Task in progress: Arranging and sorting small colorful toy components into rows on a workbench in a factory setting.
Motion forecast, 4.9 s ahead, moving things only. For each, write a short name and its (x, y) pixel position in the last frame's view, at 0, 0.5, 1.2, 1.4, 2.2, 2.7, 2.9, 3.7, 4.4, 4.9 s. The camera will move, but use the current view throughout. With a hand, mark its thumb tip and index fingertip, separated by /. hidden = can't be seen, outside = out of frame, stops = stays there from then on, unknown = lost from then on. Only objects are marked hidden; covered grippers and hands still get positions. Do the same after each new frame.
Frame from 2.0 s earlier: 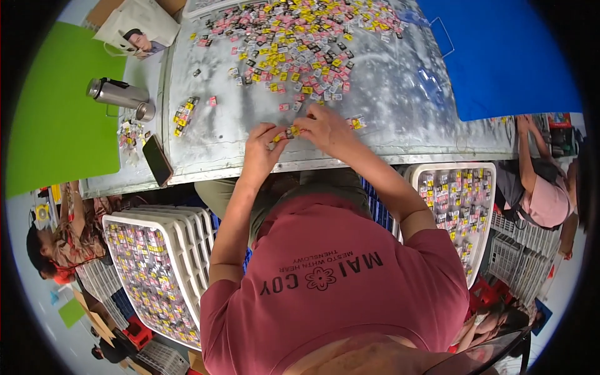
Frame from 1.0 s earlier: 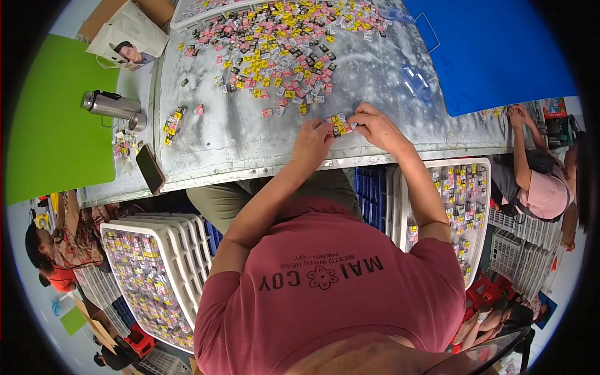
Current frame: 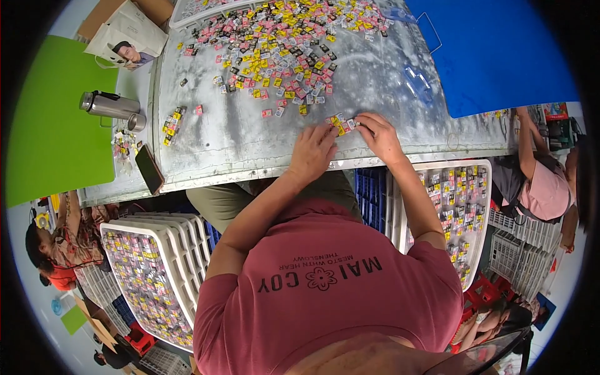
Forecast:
long row of colorful toy tiles: (345, 127) (345, 126) (342, 128) (341, 128) (265, 109) (177, 118) (177, 116) (173, 123) stops
clear blister pack with toy tiles: (337, 120) (336, 119) (334, 121) (334, 122) (260, 106) (174, 116) (173, 118) (169, 124) stops
left hand: (335, 149)/(336, 132) (346, 163)/(347, 128) (331, 147)/(330, 115) (336, 148)/(336, 117) (264, 119)/(253, 98) (183, 126)/(167, 114) (188, 123)/(172, 110) (277, 121)/(276, 106) (281, 121)/(282, 105) (287, 121)/(286, 106)
right hand: (359, 127)/(358, 119) (361, 128)/(359, 121) (339, 148)/(338, 120) (394, 107)/(401, 93) (398, 108)/(402, 100) (402, 110)/(403, 111) (385, 119)/(387, 120) (312, 113)/(305, 104) (303, 114)/(294, 100) (307, 111)/(295, 97)

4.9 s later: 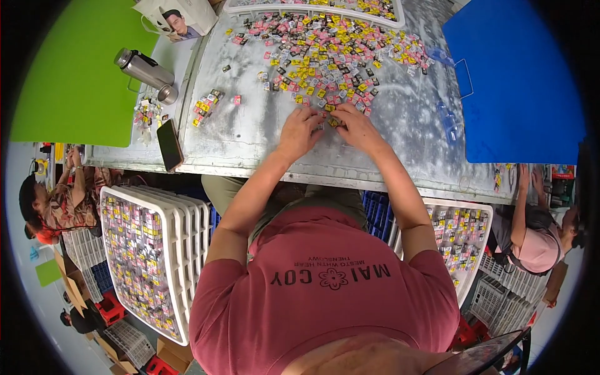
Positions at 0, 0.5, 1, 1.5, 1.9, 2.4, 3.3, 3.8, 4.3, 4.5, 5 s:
pink toy tile: (236, 99) (236, 99) (236, 99) (236, 99) (236, 99) (236, 99) (236, 99) (242, 114) (248, 129) hidden hidden
left hand: (319, 132)/(322, 118) (325, 130)/(323, 118) (327, 130)/(325, 119) (327, 135)/(325, 126) (345, 159)/(347, 149) (342, 153)/(342, 139) (267, 124)/(270, 114) (243, 108)/(248, 94) (251, 131)/(255, 117) (256, 133)/(258, 118) (273, 133)/(271, 117)
right hand: (340, 127)/(332, 112) (338, 130)/(333, 118) (330, 117)/(322, 110) (343, 126)/(342, 119) (358, 158)/(356, 147) (357, 159)/(356, 145) (298, 127)/(289, 112) (288, 129)/(280, 117) (296, 122)/(292, 111) (286, 117)/(281, 106) (303, 123)/(295, 111)

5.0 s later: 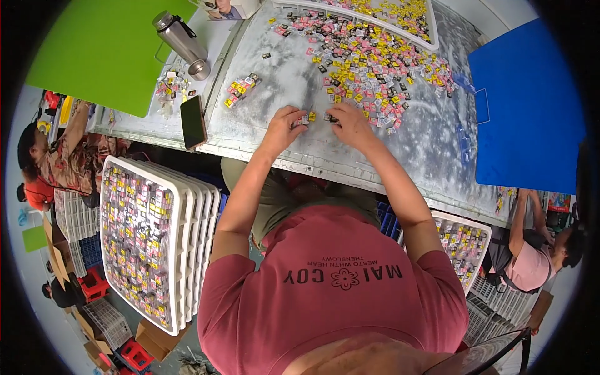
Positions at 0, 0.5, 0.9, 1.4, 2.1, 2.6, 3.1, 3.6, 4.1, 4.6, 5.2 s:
long row of colorful toy tiles: (305, 119) (317, 121) stops
left hand: (304, 128)/(305, 112) (309, 125)/(310, 112) (307, 106)/(307, 104) (224, 203)/(223, 205) (260, 156)/(266, 152) (289, 137)/(295, 127) (303, 134)/(302, 118) (302, 134)/(302, 117) (303, 133)/(303, 117) (302, 132)/(302, 118) (306, 129)/(308, 114)
right hand: (335, 123)/(329, 110) (330, 127)/(326, 115) (344, 121)/(342, 110) (338, 128)/(337, 119) (345, 95)/(344, 91) (336, 102)/(336, 94) (333, 86)/(334, 81) (335, 83)/(333, 78) (332, 86)/(327, 77) (346, 101)/(344, 93) (339, 127)/(340, 113)

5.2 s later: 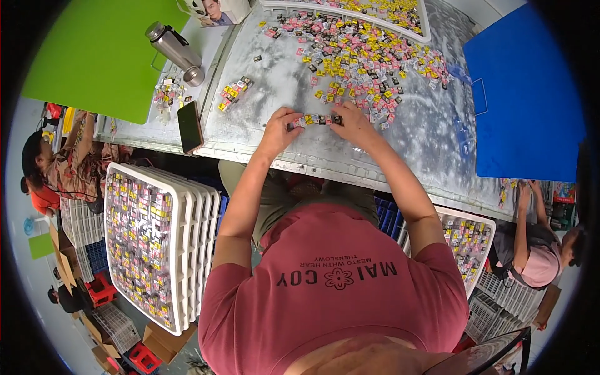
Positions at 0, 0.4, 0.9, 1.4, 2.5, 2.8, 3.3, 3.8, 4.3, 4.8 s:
clear blister pack with toy tiles: (371, 149) (371, 149) (371, 149) (371, 149) (371, 149) (371, 149) (371, 149) (370, 154) (315, 120) (233, 88)
long row of colorful toy tiles: (315, 120) (315, 120) (324, 120) (370, 161) (366, 158) (367, 158) (367, 158) (373, 163) (320, 125) (239, 89)
left hand: (300, 129)/(301, 114) (301, 127)/(303, 113) (313, 128)/(316, 116) (354, 161)/(362, 151) (351, 180)/(358, 155) (352, 183)/(358, 152) (356, 171)/(370, 146) (364, 173)/(375, 151) (316, 131)/(315, 107) (238, 99)/(224, 77)
right hand: (333, 125)/(334, 111) (331, 126)/(328, 113) (343, 126)/(340, 117) (382, 168)/(381, 160) (379, 174)/(380, 162) (375, 179)/(380, 161) (393, 166)/(401, 151) (457, 148)/(456, 150) (455, 148)/(459, 151) (435, 146)/(437, 148)

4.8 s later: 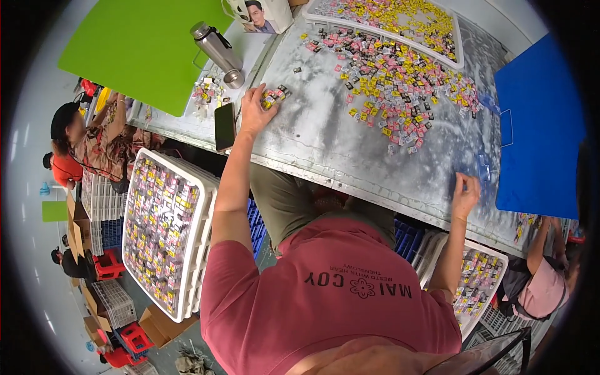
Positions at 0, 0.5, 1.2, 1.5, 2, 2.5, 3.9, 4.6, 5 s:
short row of colorful toy tiles: hidden hidden hidden hidden (366, 120) (367, 121) (369, 163) stops
left hand: (274, 107)/(262, 84) (267, 112)/(255, 85) (346, 123)/(353, 108) (350, 123)/(356, 111) (356, 125)/(361, 113) (360, 126)/(362, 115) (355, 146)/(357, 132) (360, 75)/(358, 56) (360, 120)/(366, 97)
right hand: (459, 174)/(460, 176) (390, 192)/(394, 189) (385, 137)/(381, 128) (381, 135)/(382, 125) (376, 135)/(379, 123) (371, 131)/(373, 119) (389, 141)/(397, 124) (387, 80)/(392, 63) (381, 144)/(379, 118)

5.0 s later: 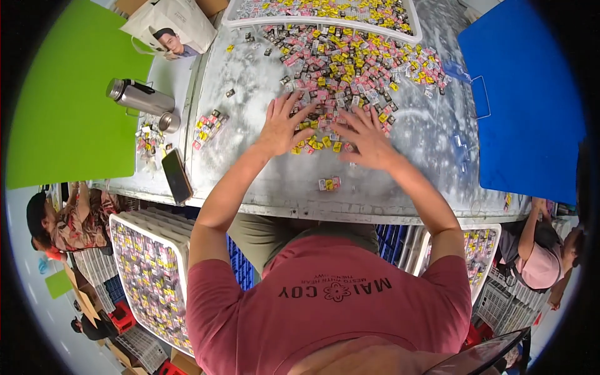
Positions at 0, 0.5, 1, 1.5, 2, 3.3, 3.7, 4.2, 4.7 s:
left hand: (313, 130)/(315, 103) (300, 137)/(301, 116) (284, 169)/(280, 147) (268, 165)/(267, 148) (279, 167)/(278, 155) (288, 168)/(281, 153) (288, 168)/(281, 154) (291, 167)/(284, 152) (292, 167)/(286, 152)
right hand: (342, 151)/(334, 124) (337, 134)/(331, 114) unknown

